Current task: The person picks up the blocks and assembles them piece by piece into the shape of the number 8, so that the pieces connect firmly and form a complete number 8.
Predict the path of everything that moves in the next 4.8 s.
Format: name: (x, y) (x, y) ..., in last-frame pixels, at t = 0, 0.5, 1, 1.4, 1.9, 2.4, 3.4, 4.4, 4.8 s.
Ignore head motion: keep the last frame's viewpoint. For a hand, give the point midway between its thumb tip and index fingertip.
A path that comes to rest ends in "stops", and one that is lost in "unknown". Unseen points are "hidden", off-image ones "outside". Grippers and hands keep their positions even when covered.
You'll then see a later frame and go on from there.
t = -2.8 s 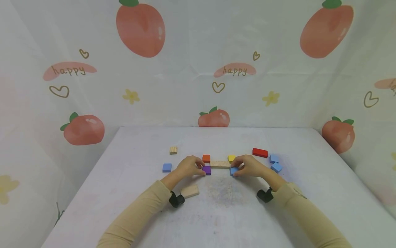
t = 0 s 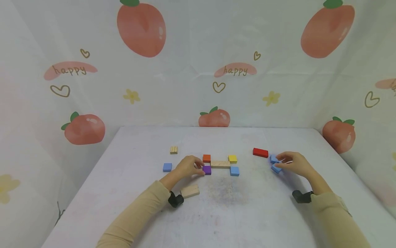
light blue square block: (277, 167) (276, 167) (275, 167) (268, 167) (257, 169) (249, 171) (244, 177) (240, 180) (239, 181)
right hand: (275, 163) (276, 169) (275, 169) (268, 168) (257, 169) (248, 172) (243, 178) (239, 182) (238, 183)

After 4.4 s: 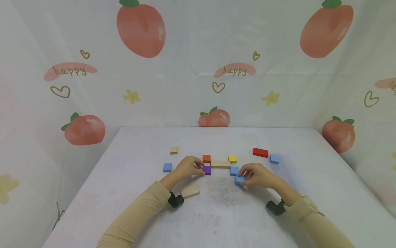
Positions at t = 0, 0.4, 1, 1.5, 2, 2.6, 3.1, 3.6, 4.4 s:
left hand: (203, 171) (203, 171) (203, 172) (203, 171) (203, 172) (203, 171) (203, 171) (201, 170) (175, 159)

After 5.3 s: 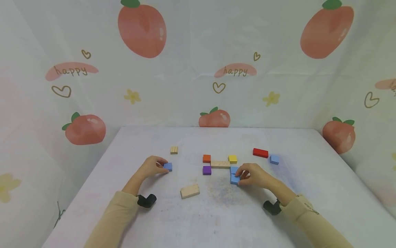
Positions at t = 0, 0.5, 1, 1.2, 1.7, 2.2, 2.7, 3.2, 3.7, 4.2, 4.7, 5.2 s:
blue square block: (168, 167) (175, 166) (182, 169) (187, 170) (200, 173) (206, 176) stops
left hand: (165, 169) (173, 168) (180, 171) (186, 172) (198, 176) (205, 180) (207, 182) (207, 182) (206, 183) stops

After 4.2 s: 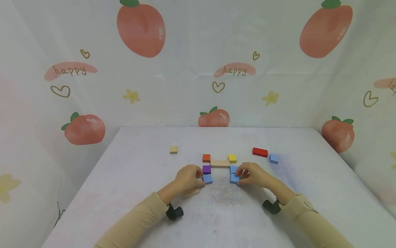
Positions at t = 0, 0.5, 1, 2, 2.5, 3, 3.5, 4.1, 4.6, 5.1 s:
wide plain wooden block: (191, 192) (191, 192) (191, 192) (191, 192) (191, 192) (191, 192) (190, 190) (192, 188) (201, 184) (213, 183)
left hand: (202, 183) (203, 181) (203, 181) (203, 181) (202, 180) (192, 183) (189, 191) (192, 190) (200, 186) (213, 185)

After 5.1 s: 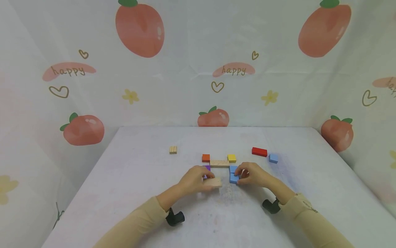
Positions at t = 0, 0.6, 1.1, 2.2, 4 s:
wide plain wooden block: (212, 183) (221, 183) stops
left hand: (212, 185) (221, 184) (222, 185) (222, 186) (217, 187)

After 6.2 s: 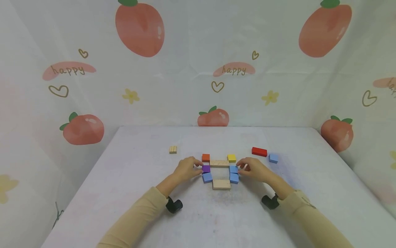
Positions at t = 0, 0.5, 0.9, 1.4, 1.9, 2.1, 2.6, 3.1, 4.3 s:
right hand: (236, 171) (236, 171) (236, 171) (236, 171) (237, 169) (242, 164) (261, 154) (272, 156) (273, 158)

